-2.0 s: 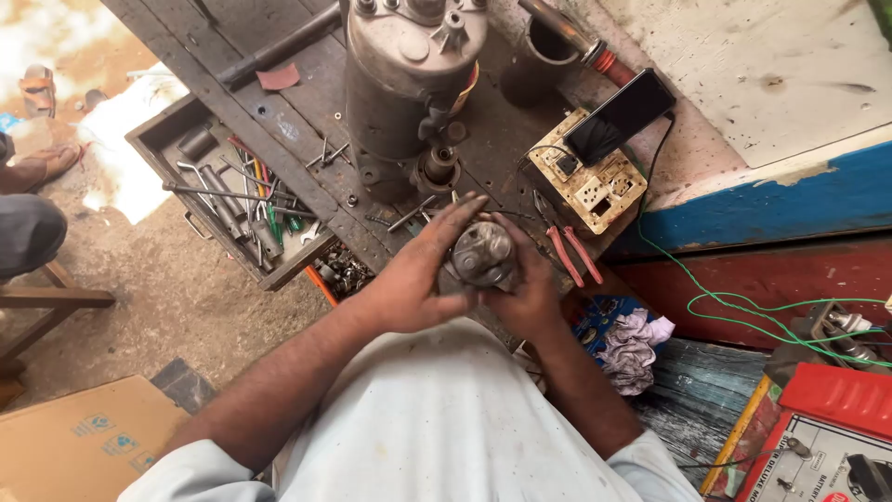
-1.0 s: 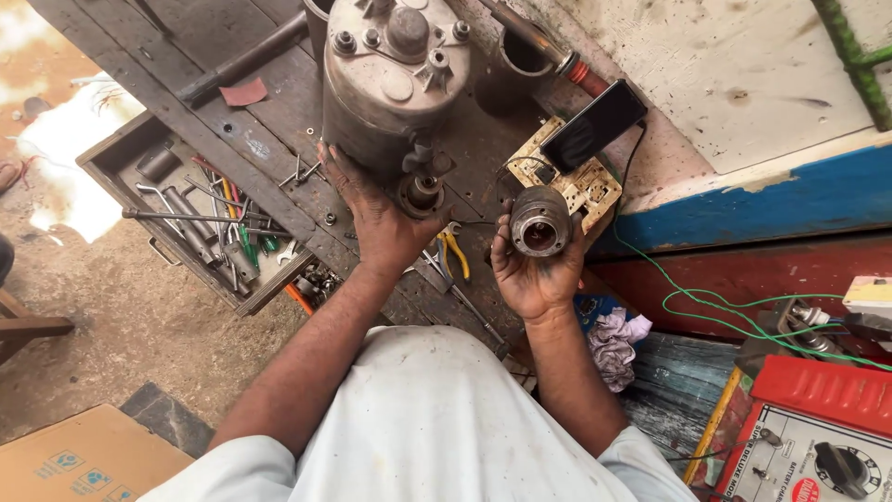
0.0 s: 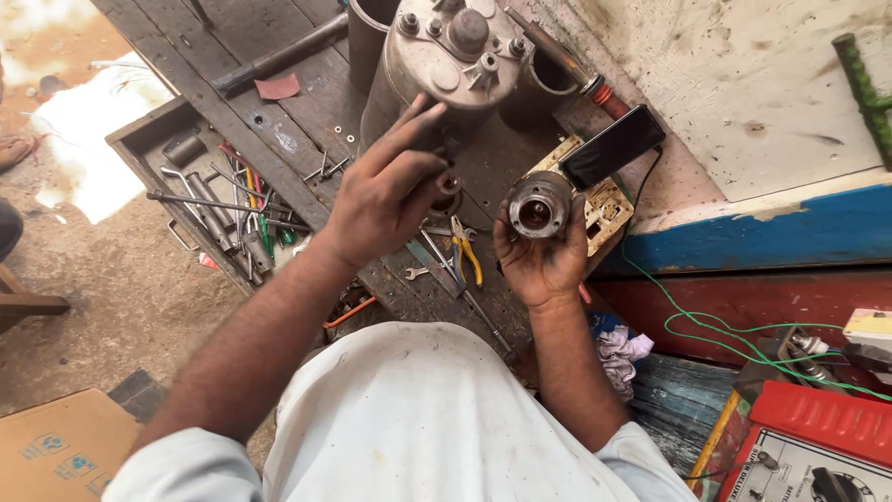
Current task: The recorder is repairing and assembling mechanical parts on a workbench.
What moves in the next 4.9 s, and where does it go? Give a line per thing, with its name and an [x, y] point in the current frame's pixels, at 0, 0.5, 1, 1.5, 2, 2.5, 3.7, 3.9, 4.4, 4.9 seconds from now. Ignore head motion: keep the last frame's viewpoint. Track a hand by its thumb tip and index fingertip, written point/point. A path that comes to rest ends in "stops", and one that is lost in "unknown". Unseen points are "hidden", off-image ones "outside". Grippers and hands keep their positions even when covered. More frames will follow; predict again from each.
large cylindrical starter motor: [439, 86] [413, 97] [398, 104] [399, 103] [400, 103] [396, 106] [384, 103] stops
small cylindrical solenoid: [539, 206] [514, 187] [481, 188] [468, 193] [467, 195] [461, 192] [443, 187] stops
left hand: [440, 177]/[436, 166] [432, 224]/[408, 181] [432, 222]/[418, 186] [432, 225]/[419, 192] [430, 225]/[415, 190] [429, 221]/[413, 192] [432, 228]/[396, 189] stops
right hand: [588, 200]/[533, 187] [544, 193]/[516, 178] [462, 210]/[493, 168] [436, 224]/[473, 180] [424, 228]/[472, 162] [426, 225]/[467, 156] [426, 211]/[454, 167] [421, 213]/[451, 168] [417, 217]/[452, 161] [418, 219]/[450, 169]

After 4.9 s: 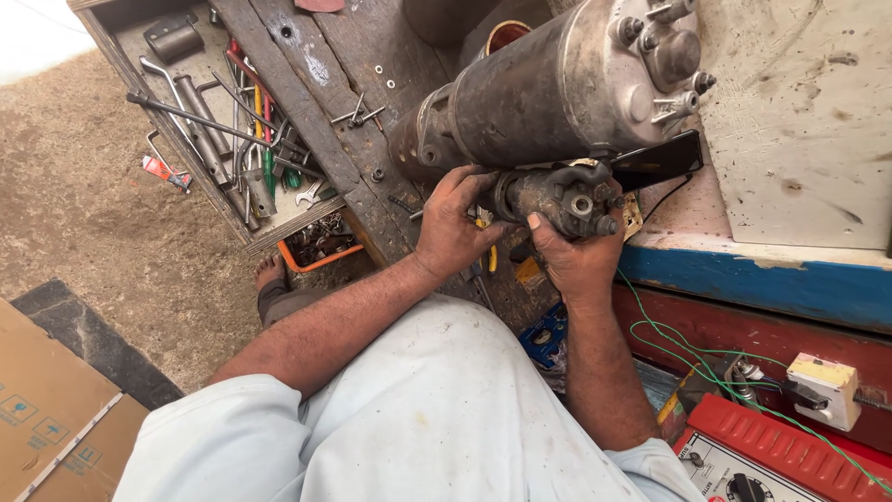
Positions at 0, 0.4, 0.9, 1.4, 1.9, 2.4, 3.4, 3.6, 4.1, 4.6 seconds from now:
large cylindrical starter motor: [546, 95] [546, 96] [542, 100] [551, 91] [552, 90] [557, 105] [566, 101] [589, 104] [615, 105] [612, 120]
small cylindrical solenoid: [560, 199] [556, 199] [559, 197] [556, 195] [554, 194] [557, 201] [567, 201] [579, 212] [595, 212] [587, 213]
left hand: [516, 225]/[495, 176] [514, 226]/[497, 176] [517, 227]/[496, 178] [515, 223]/[497, 176] [515, 223]/[496, 173] [513, 229]/[502, 181] [519, 226]/[511, 174] [523, 228]/[526, 171] [600, 207]/[588, 193] [611, 198]/[586, 192]
right hand: [533, 220]/[574, 178] [529, 219]/[568, 181] [534, 216]/[561, 185] [533, 210]/[559, 181] [530, 210]/[554, 183] [529, 218]/[569, 181] [537, 220]/[565, 194] [544, 227]/[574, 206] [541, 224]/[594, 180] [544, 227]/[594, 180]

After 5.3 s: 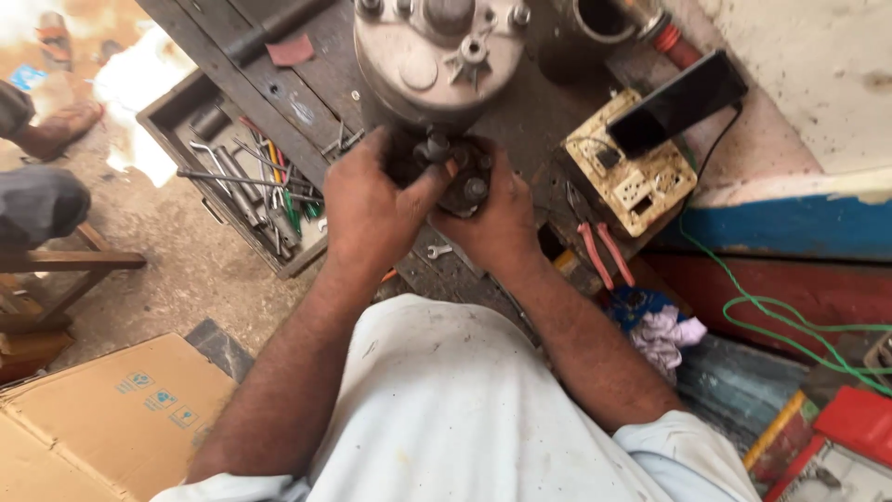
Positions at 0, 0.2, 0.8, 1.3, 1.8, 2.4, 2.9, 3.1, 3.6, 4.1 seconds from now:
large cylindrical starter motor: [435, 63] [434, 67] [408, 37] [423, 53] [414, 38] [416, 68] [458, 52] stops
small cylindrical solenoid: [460, 177] [455, 178] [479, 182] [493, 206] [484, 198] [451, 161] [442, 176] [442, 176] [442, 176] hidden
thin steel bolt: [340, 134] [340, 134] [340, 134] [352, 117] [256, 58] [350, 204] [429, 242] [436, 255] [419, 217] hidden
left hand: [446, 166]/[419, 145] [390, 187]/[360, 174] [312, 137]/[309, 129] [350, 110]/[343, 104] [224, 22]/[237, 35] [336, 194]/[334, 188] [435, 249]/[429, 236] [445, 257]/[440, 250] [444, 213]/[521, 175] [460, 176]/[454, 171]
right hand: [425, 204]/[469, 137] [427, 206]/[474, 135] [435, 203]/[486, 130] [444, 221]/[483, 174] [433, 212]/[486, 149] [411, 204]/[463, 127] [470, 257]/[473, 220] [443, 268]/[438, 255] [432, 218]/[430, 210] [447, 209]/[447, 201]

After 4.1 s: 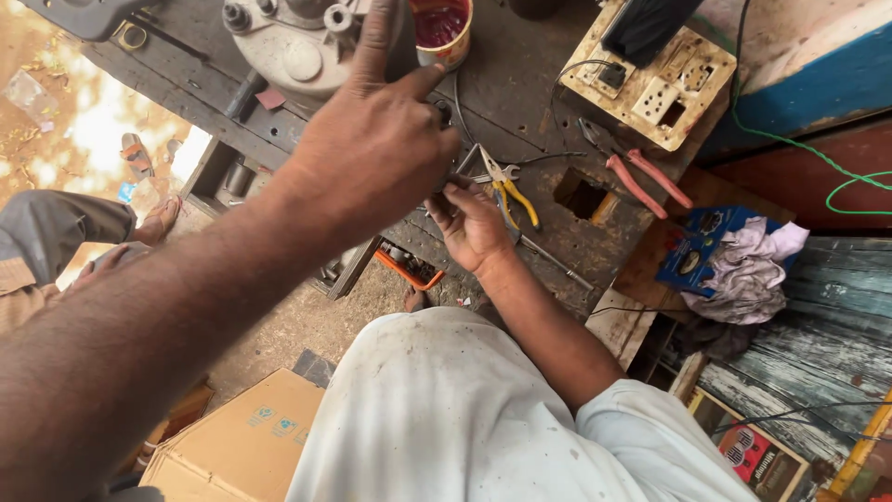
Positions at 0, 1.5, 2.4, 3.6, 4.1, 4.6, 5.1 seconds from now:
left hand: [420, 161]/[413, 158] [412, 145]/[432, 151] [420, 136]/[425, 153] [420, 147]/[409, 168] [422, 159]/[427, 168] [417, 157]/[417, 165] [423, 149]/[422, 152]
right hand: [450, 188]/[447, 180] [449, 181]/[443, 186] [450, 174]/[445, 186] [448, 177]/[446, 187] [448, 176]/[444, 183] [449, 171]/[447, 190] [444, 166]/[441, 180]

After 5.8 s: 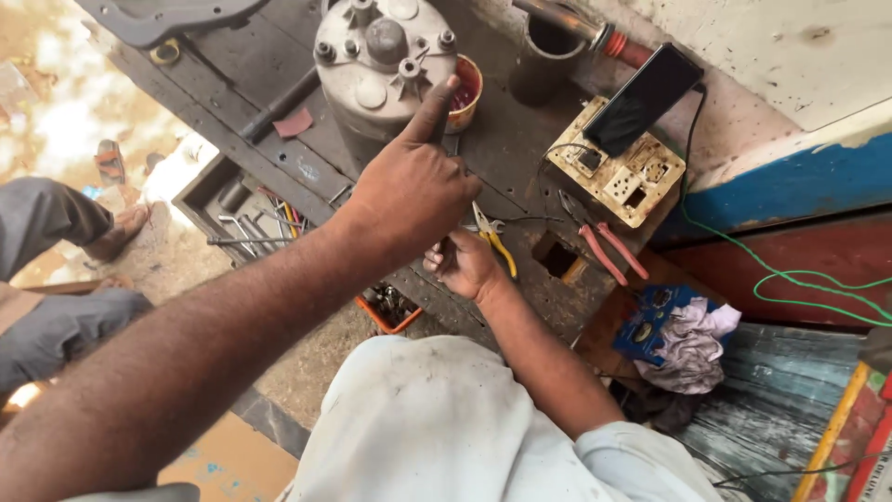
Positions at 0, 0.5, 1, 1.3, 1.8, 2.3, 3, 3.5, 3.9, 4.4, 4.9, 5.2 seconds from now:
large cylindrical starter motor: [383, 77] [361, 60] [399, 116] [411, 131] [425, 103] [366, 126] [286, 86] [144, 74] [214, 127] [225, 131] [328, 189] [359, 177]
small cylindrical solenoid: hidden [443, 219] [496, 225] [523, 253] [521, 239] [519, 257] [539, 278] [471, 208] [425, 203] [382, 160] [420, 142] [423, 116]
thin steel bolt: [354, 186] [354, 186] [354, 186] [361, 188] [308, 90] [330, 18] hidden hidden hidden hidden hidden hidden
left hand: [435, 194]/[431, 203] [429, 198]/[469, 117] [278, 159]/[275, 150] [350, 191]/[352, 190] [310, 103]/[310, 102] [340, 30]/[386, 27] outside [185, 39]/[267, 22] [265, 109]/[316, 101] [275, 123]/[322, 109] [305, 91]/[318, 112] [318, 78]/[337, 106]
right hand: [445, 219]/[443, 235] [436, 247]/[437, 228] [447, 269]/[455, 251] [450, 282]/[455, 270] [462, 279]/[488, 278] [447, 261]/[452, 244] [492, 318]/[497, 290] [449, 271]/[469, 231] [421, 266]/[437, 221] [394, 225]/[417, 187] [456, 217]/[479, 178] [467, 197]/[487, 168]

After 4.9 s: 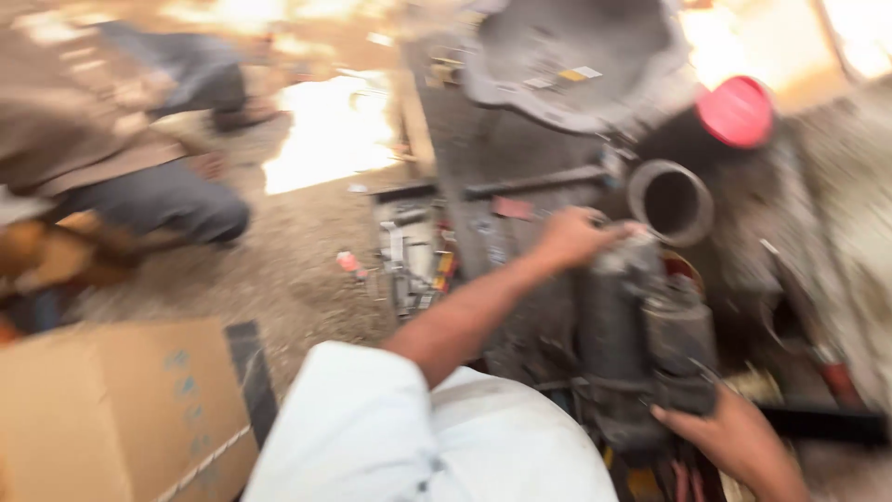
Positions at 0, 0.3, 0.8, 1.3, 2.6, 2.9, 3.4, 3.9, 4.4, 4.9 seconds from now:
large cylindrical starter motor: [616, 335] [618, 317] [632, 313] [634, 312] [678, 351] [685, 354] [686, 358] [695, 371] [684, 369] [680, 368]
small cylindrical solenoid: [679, 339] [681, 310] [673, 324] [653, 312] [679, 346] [681, 350] [689, 360] [697, 366] [683, 366] [680, 364]
left hand: [634, 233]/[599, 226] [639, 222]/[608, 228] [598, 216]/[602, 212] [613, 215]/[613, 203] [640, 346]/[710, 333] [646, 345]/[695, 335] [650, 352]/[701, 344] [663, 396]/[748, 372] [655, 388]/[715, 364] [648, 382]/[718, 362]
right hand: [660, 414]/[684, 390] [659, 391]/[678, 374] [665, 398]/[692, 365] [647, 419]/[710, 379] [692, 414]/[711, 416] [669, 402]/[731, 397] [663, 401]/[720, 391] [693, 423]/[717, 425] [694, 422]/[708, 424] [693, 418]/[708, 419]

